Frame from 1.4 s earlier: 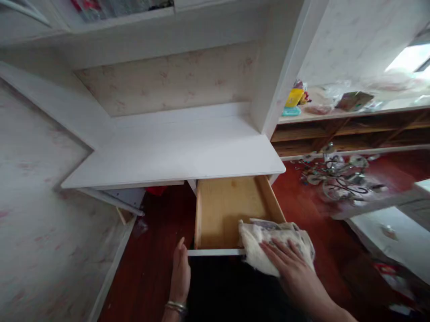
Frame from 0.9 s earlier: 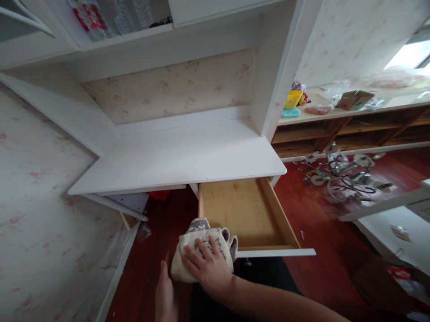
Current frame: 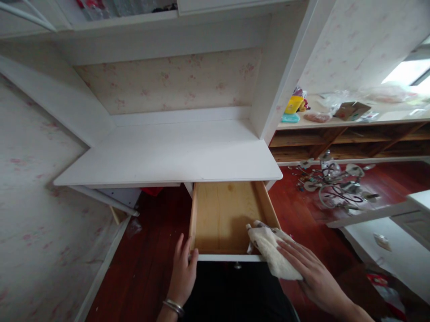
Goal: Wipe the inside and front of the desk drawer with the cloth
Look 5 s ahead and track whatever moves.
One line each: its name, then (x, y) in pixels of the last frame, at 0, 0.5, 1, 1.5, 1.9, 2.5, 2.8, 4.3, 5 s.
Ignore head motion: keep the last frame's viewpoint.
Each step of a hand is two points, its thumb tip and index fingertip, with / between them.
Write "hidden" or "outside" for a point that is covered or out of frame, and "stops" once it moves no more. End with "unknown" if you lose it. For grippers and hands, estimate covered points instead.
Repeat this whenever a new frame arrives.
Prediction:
cream cloth with dark print: (273, 250) (270, 246) (266, 238) (264, 225) (261, 200) (293, 238) (273, 224) (250, 187) (198, 188)
wooden desk drawer with white front: (232, 222) (231, 220) (231, 217) (231, 212) (231, 202) (234, 187) (224, 187) stops
left hand: (194, 248)/(192, 237) (194, 248)/(193, 234) (195, 243)/(195, 230) (201, 240)/(197, 222) (199, 218)/(200, 200) (201, 189)/(204, 177) (202, 182)/(205, 171) (185, 170)/(184, 165) (184, 170)/(185, 164)
right hand: (290, 271)/(278, 250) (285, 268)/(276, 246) (284, 257)/(273, 238) (280, 243)/(270, 226) (279, 214)/(270, 197) (311, 226)/(292, 220) (279, 222)/(275, 215) (253, 183)/(255, 178) (198, 183)/(197, 180)

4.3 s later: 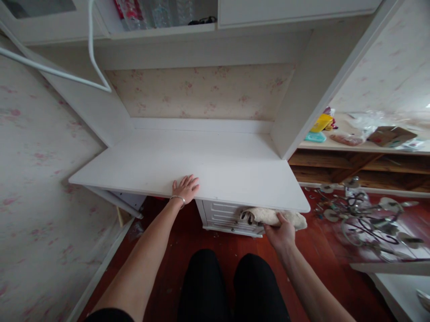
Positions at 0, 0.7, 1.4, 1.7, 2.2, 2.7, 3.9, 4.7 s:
cream cloth with dark print: (271, 217) (211, 210) (246, 215) (264, 217) (215, 211) hidden (220, 172) (220, 174)
right hand: (275, 213)/(277, 207) (212, 203)/(211, 199) unknown

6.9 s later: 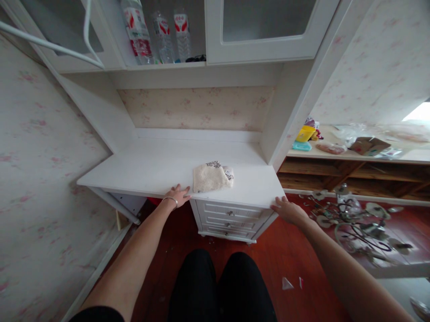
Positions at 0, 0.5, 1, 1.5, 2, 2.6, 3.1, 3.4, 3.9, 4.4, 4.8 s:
wooden desk drawer with white front: (231, 211) (231, 211) (232, 211) (232, 211) (235, 226) (233, 253) (232, 252) (233, 255) (233, 253) stops
left hand: (191, 196)/(188, 187) (190, 196)/(188, 187) (190, 196)/(189, 187) (189, 196)/(188, 188) (189, 196)/(188, 188) (207, 198)/(209, 188) (203, 198)/(208, 188) (203, 198)/(208, 190) (211, 191)/(214, 181) (211, 195)/(221, 188) (204, 188)/(201, 180)
right hand: (277, 209)/(273, 206) (243, 220)/(240, 212) (232, 222)/(227, 211) (231, 225)/(228, 213) (232, 265)/(228, 251) outside/(228, 309) (233, 319)/(227, 314) outside/(227, 317) outside/(228, 318) outside/(229, 317) outside/(227, 310)

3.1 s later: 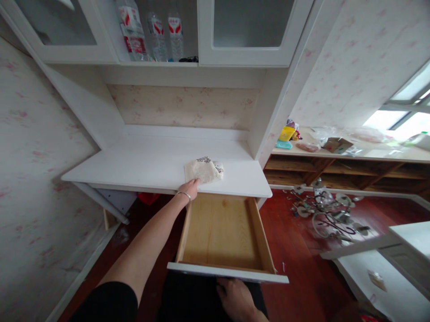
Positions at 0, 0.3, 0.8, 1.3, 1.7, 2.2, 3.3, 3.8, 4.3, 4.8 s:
cream cloth with dark print: (204, 170) (203, 170) (204, 168) (211, 174) (209, 175) (210, 176) (213, 172) (215, 178) stops
left hand: (195, 188)/(200, 180) (196, 189)/(200, 181) (203, 182)/(206, 173) (203, 186)/(212, 179) (196, 180)/(194, 173) (199, 179)/(198, 178) (201, 169)/(208, 172) (211, 171)/(208, 168) (212, 175)/(206, 166) (218, 194)/(223, 180)
right hand: (223, 289)/(218, 287) (221, 295)/(218, 290) (223, 295)/(219, 291) (227, 293)/(219, 290) (230, 305)/(218, 285) (226, 173)/(225, 173) (222, 168)/(216, 163) (227, 171)/(226, 171) (229, 175)/(232, 172) (266, 217)/(267, 217)

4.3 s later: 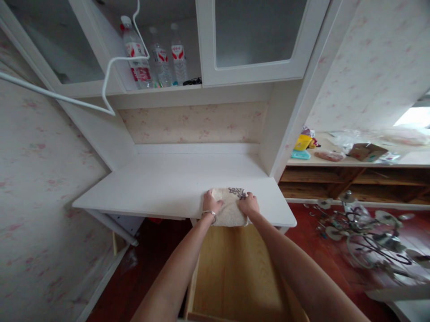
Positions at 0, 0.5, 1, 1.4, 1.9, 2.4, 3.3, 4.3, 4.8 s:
cream cloth with dark print: (229, 206) (228, 205) (252, 236) (255, 240) (222, 235) (217, 251) (233, 283) (251, 246) hidden
left hand: (222, 201)/(216, 190) (231, 224)/(236, 207) (262, 256)/(267, 245) (261, 260)/(269, 240) (221, 247)/(234, 235) (216, 272)/(230, 253) (234, 314)/(250, 289) (260, 269)/(268, 254) unknown
right hand: (242, 199)/(245, 195) (295, 262)/(294, 258) (303, 307)/(298, 296) (303, 307)/(296, 294) (299, 304)/(292, 304) (300, 313)/(293, 313) outside/(296, 321) (306, 319)/(297, 319) (304, 318)/(296, 318)

